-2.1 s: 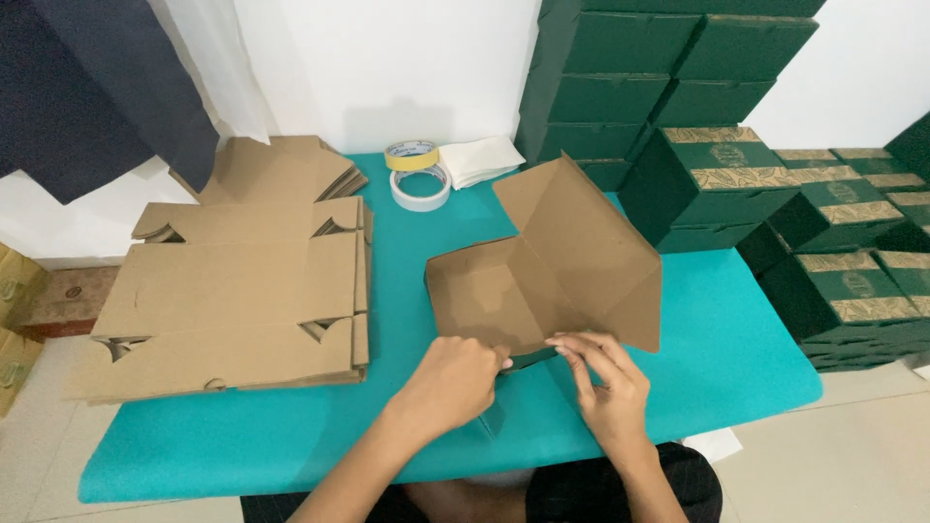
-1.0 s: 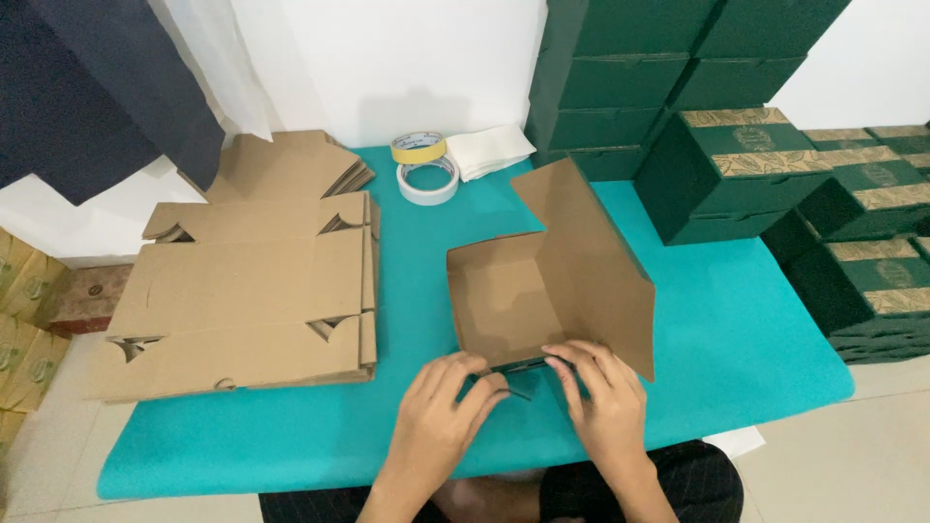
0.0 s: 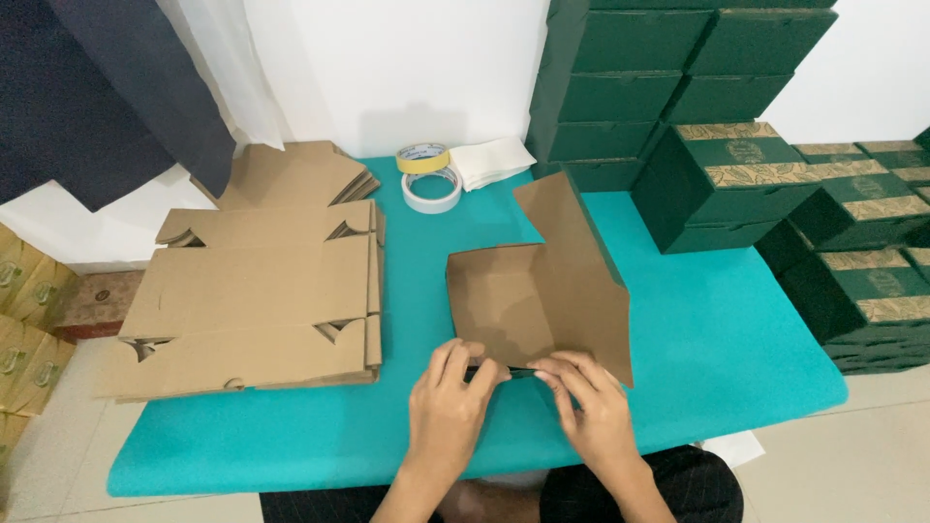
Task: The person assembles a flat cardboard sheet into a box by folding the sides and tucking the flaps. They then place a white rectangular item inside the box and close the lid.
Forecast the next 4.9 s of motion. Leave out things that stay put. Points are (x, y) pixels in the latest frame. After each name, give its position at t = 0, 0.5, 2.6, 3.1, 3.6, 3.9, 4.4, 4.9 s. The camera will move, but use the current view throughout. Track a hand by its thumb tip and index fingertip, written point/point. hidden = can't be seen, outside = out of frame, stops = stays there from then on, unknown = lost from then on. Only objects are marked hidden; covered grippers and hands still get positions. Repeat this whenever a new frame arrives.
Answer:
green and brown cardboard box: (523, 305) (508, 332) (500, 330) (500, 330) (500, 330) (500, 327) (498, 324) (493, 315)
white paper napkin: (491, 161) (491, 161) (480, 147) (483, 108) (719, 310) (496, 295) (470, 306) (471, 295)
left hand: (499, 367)/(490, 376) (468, 405)/(449, 392) unknown
right hand: (547, 375)/(534, 365) (578, 332)/(560, 332) (491, 167)/(482, 166) (511, 134)/(508, 129) (780, 414)/(755, 404) (510, 348)/(486, 318) (495, 360)/(473, 344) (589, 261)/(607, 238)

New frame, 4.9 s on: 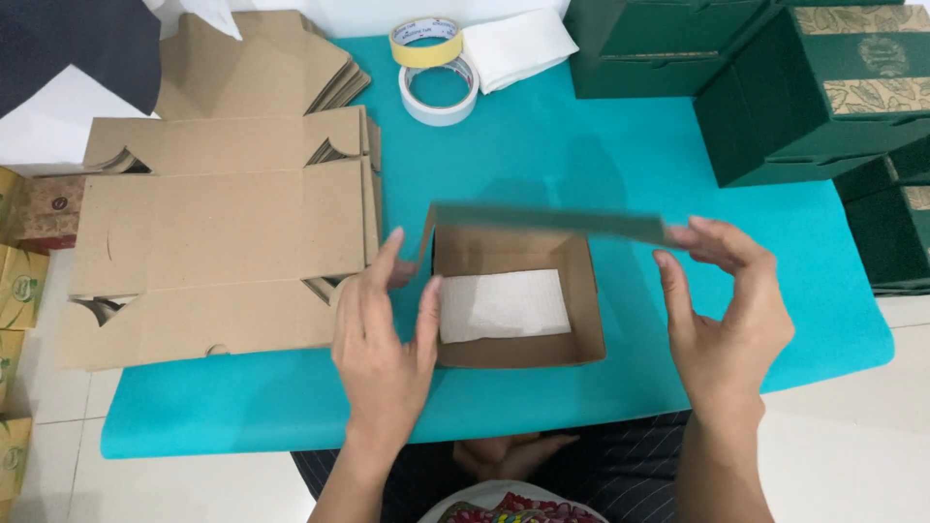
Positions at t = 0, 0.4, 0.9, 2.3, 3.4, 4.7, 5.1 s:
green and brown cardboard box: (519, 288) (524, 302) (520, 303) (529, 297) (525, 306) stops
left hand: (436, 280)/(401, 240) (416, 320)/(423, 286) (423, 345)/(437, 291) (429, 350)/(446, 291) (480, 374)/(464, 304) (466, 360)/(481, 317) (508, 300)/(490, 232)
right hand: (661, 253)/(696, 229) (630, 313)/(633, 289) (607, 339)/(609, 303) (642, 325)/(623, 283) (603, 370)/(595, 312) (610, 341)/(592, 318) (544, 293)/(554, 224)

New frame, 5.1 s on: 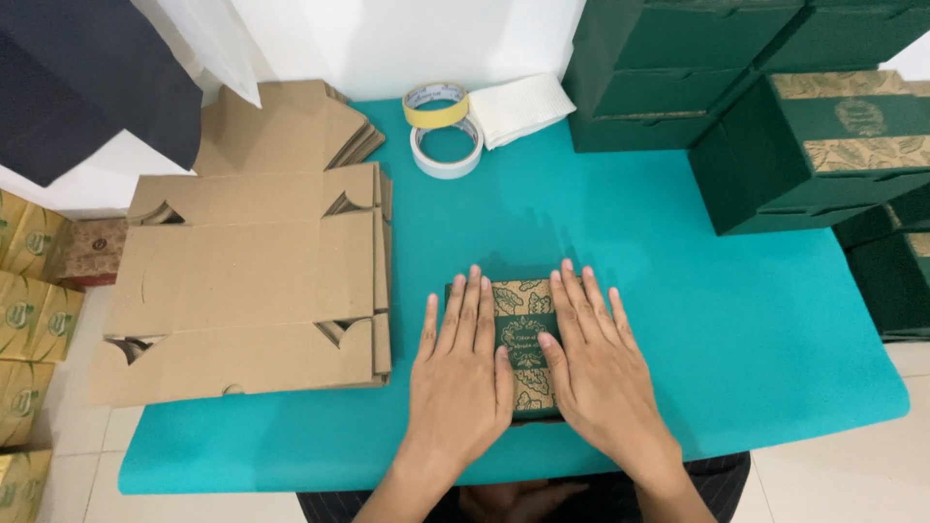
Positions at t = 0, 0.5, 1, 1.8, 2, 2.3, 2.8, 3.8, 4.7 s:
green and brown cardboard box: (525, 346) (527, 351) (631, 284) outside outside outside (916, 107) stops
brown cardboard box blank: (244, 272) (244, 272) (244, 272) (244, 272) (244, 272) (244, 272) (244, 272) (234, 289) (319, 356)
left hand: (508, 343)/(490, 278) (476, 434)/(406, 332) (575, 376)/(541, 287) (861, 151)/(842, 68) (865, 147)/(845, 68) (879, 148)/(853, 66) (620, 354)/(636, 302) (293, 405)/(273, 339) (281, 463)/(302, 411)
right hand: (543, 337)/(552, 271) (588, 426)/(607, 348) (713, 355)/(739, 295) outside outside outside (907, 270)/(924, 267) (327, 401)/(320, 344) (445, 499)/(431, 447)

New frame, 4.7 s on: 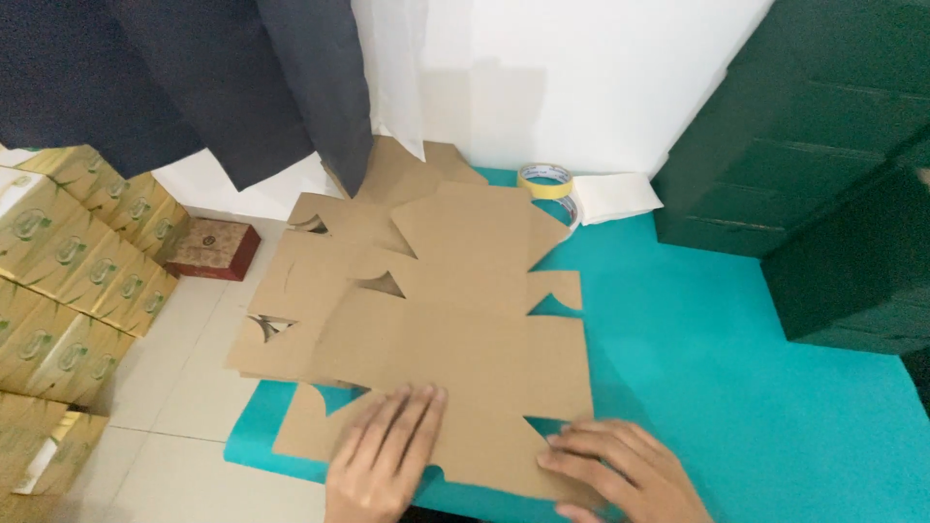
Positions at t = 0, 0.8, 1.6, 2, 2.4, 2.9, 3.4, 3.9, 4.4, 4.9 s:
brown cardboard box blank: (462, 349) (602, 421) (596, 427) (601, 419) (601, 424) (632, 435) (632, 422) (642, 397) (601, 391) (610, 356)
left hand: (424, 432)/(439, 394) outside/(610, 498) outside/(656, 507) outside/(656, 514) outside/(656, 514) (584, 508)/(602, 478) (515, 292)/(533, 285) (488, 375)/(502, 373) outside/(608, 457) (620, 410)/(613, 393)
right hand: (554, 502)/(541, 454) outside outside outside outside/(769, 507) outside/(850, 500) outside/(589, 522) (751, 505)/(729, 492) (732, 499)/(713, 477) (752, 457)/(746, 445)

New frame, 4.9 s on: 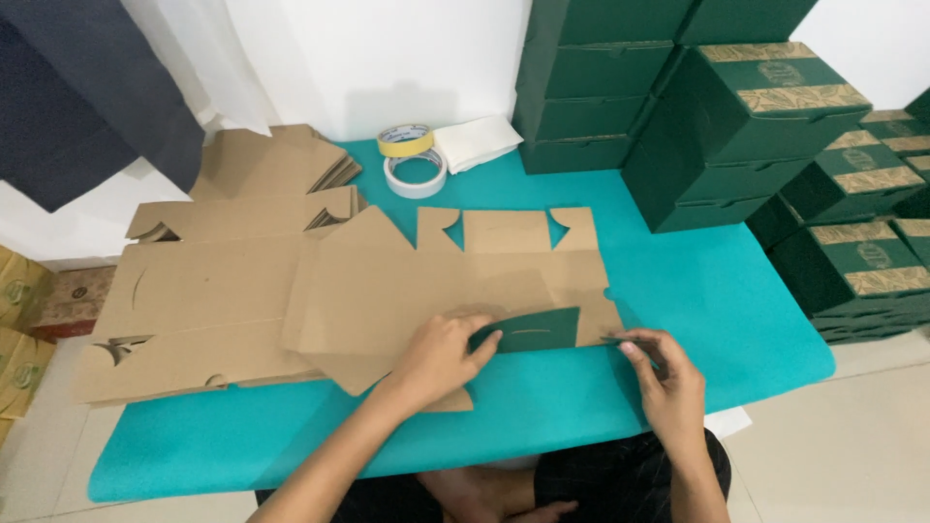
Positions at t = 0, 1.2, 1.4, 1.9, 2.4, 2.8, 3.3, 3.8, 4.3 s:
brown cardboard box blank: (494, 293) (481, 289) (480, 292) (475, 290) (467, 297) (474, 296) (477, 303) (477, 311) (484, 313)
left hand: (500, 337)/(498, 324) (505, 328)/(506, 335) (504, 328)/(505, 336) (503, 333)/(506, 338) (390, 404)/(393, 371) (423, 394)/(420, 371) (464, 387)/(462, 377) (473, 375)/(473, 371) (481, 377)/(482, 365)
right hand: (626, 346)/(621, 338) (558, 305)/(565, 325) (554, 311)/(562, 324) (549, 335)/(537, 333) (558, 339)/(549, 318) (549, 344)/(547, 336) (534, 350)/(537, 346) (525, 362)/(523, 363) (522, 368)/(516, 367)

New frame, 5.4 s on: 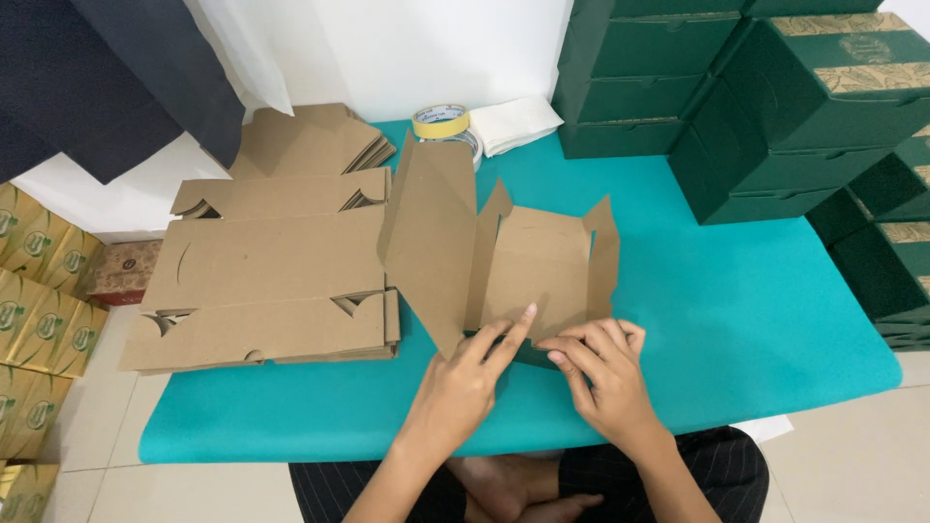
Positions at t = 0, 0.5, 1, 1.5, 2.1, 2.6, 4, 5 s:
brown cardboard box blank: (523, 291) (541, 291) (560, 298) (560, 294) (546, 292) (513, 298) (525, 289) (538, 284)
left hand: (478, 356)/(531, 311) (509, 362)/(542, 318) (509, 376)/(521, 358) (507, 361)/(518, 337) (466, 354)/(482, 337) (519, 441)/(511, 362) (494, 374)/(484, 376) (491, 373)/(502, 371)
right hand: (552, 353)/(539, 347) (554, 356)/(554, 347) (617, 377)/(611, 354) (679, 377)/(689, 360) (685, 383)/(687, 368) (599, 374)/(583, 356) (631, 348)/(623, 341) (600, 339)/(598, 331)

